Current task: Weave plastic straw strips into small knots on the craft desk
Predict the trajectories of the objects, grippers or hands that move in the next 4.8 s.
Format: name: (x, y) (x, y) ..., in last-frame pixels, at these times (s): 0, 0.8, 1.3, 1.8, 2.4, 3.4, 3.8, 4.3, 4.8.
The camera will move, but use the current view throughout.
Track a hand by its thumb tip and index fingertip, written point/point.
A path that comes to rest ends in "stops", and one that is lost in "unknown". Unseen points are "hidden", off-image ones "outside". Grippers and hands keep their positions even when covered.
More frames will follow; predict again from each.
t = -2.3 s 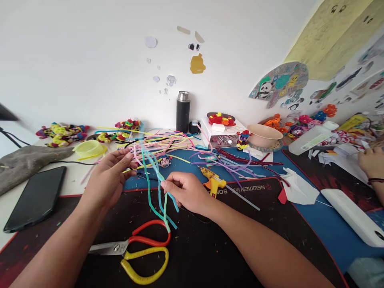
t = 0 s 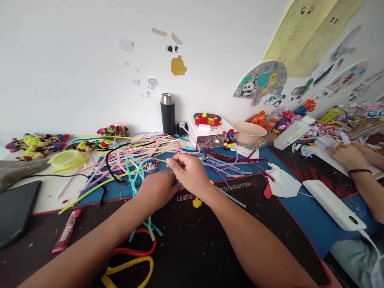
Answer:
light blue pipe cleaner strips: (143, 173) (150, 176) (150, 183) (146, 184) (142, 181) (143, 181) (150, 189) (132, 180) (144, 182)
left hand: (177, 184)/(176, 183) (154, 179)/(147, 189) (152, 187)/(151, 181) (148, 180)/(143, 177) (141, 182)/(138, 172) (139, 180)/(142, 176) (154, 191)/(148, 195) (134, 176)/(129, 181) (146, 184)/(138, 190)
right hand: (167, 159)/(170, 168) (152, 174)/(155, 178) (150, 184)/(154, 189) (152, 180)/(156, 186) (151, 179)/(155, 185) (155, 174)/(158, 179) (152, 177)/(155, 183) (149, 182)/(154, 189) (143, 182)/(150, 185)

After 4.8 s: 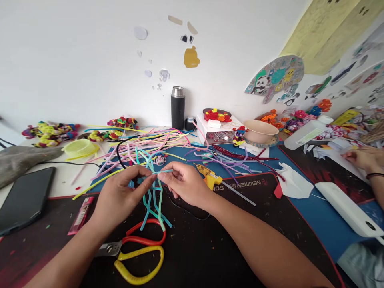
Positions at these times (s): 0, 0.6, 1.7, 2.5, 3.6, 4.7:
light blue pipe cleaner strips: (156, 174) (158, 176) (154, 170) (155, 182) (155, 174) (152, 186)
left hand: (159, 175)/(150, 181) (167, 185)/(163, 178) (159, 176)/(150, 177) (165, 185)/(156, 185) (151, 177)/(147, 178) (160, 180)/(154, 186)
right hand: (156, 173)/(161, 177) (162, 170)/(165, 177) (158, 173)/(162, 176) (157, 174)/(159, 182) (164, 170)/(164, 175) (152, 187)/(156, 191)

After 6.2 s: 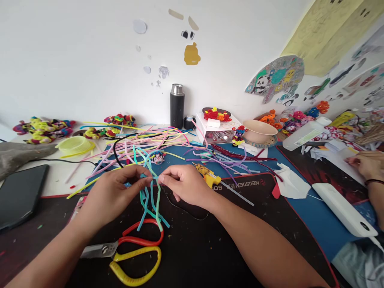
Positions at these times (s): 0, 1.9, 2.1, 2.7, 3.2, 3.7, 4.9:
light blue pipe cleaner strips: (154, 178) (147, 168) (147, 166) (148, 178) (151, 183) stops
right hand: (159, 178)/(160, 186) (165, 170)/(166, 178) (168, 167)/(169, 174) (162, 175)/(164, 178) (153, 184)/(155, 188) (153, 181)/(157, 188) (156, 179)/(159, 186)

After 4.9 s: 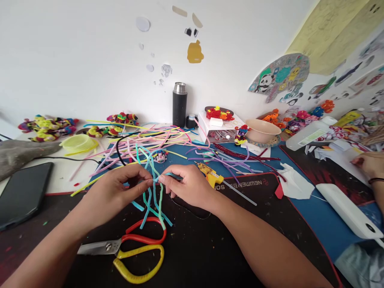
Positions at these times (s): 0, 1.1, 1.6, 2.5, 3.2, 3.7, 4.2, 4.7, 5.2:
left hand: (153, 180)/(149, 187) (143, 171)/(136, 178) (150, 177)/(147, 183) (146, 178)/(138, 187) (159, 183)/(150, 190) (161, 186)/(152, 192) (152, 175)/(148, 173) (148, 184)/(145, 189) (139, 177)/(135, 180)
right hand: (158, 177)/(161, 184) (159, 180)/(161, 188) (152, 179)/(154, 190) (160, 179)/(163, 189) (157, 184)/(155, 183) (156, 186)/(155, 185) (161, 177)/(160, 180) (161, 180)/(159, 186) (163, 175)/(161, 180)

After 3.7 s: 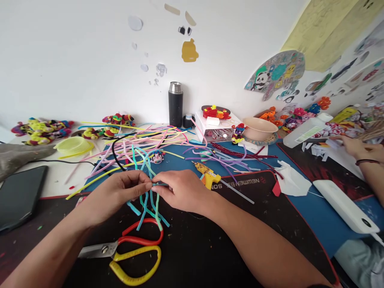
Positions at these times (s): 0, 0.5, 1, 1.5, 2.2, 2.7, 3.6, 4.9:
light blue pipe cleaner strips: (152, 184) (150, 174) (149, 182) (147, 178) (145, 176) (141, 172) (115, 162) (119, 169)
left hand: (157, 187)/(148, 193) (148, 176)/(144, 174) (143, 185)/(141, 190) (134, 178)/(131, 181) (131, 173)/(130, 172) (125, 168)/(119, 169) (74, 147)/(57, 149) (82, 147)/(70, 150)
right hand: (152, 187)/(151, 186) (158, 178)/(157, 181) (157, 181)/(155, 186) (159, 176)/(158, 181) (161, 175)/(159, 180) (159, 179)/(158, 186) (157, 177)/(157, 188) (160, 177)/(160, 187)

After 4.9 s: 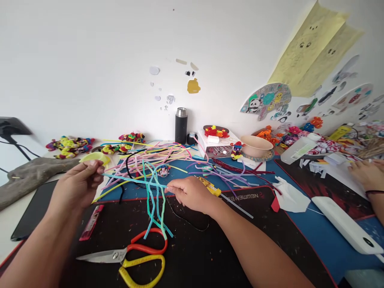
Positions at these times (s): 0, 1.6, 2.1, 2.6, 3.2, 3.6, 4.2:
light blue pipe cleaner strips: (133, 180) (151, 174) (150, 181) (139, 175) (147, 173) (155, 181) (160, 185)
left hand: (106, 161)/(97, 163) (88, 157)/(88, 152) (153, 177)/(153, 185) (127, 164)/(125, 166) (121, 168)/(118, 160) (155, 181)/(153, 178) (157, 185)/(157, 185)
right hand: (167, 188)/(166, 198) (170, 178)/(168, 187) (162, 189)/(160, 200) (165, 187)/(163, 196) (168, 176)/(167, 185) (167, 176)/(163, 183) (169, 174)/(170, 184)

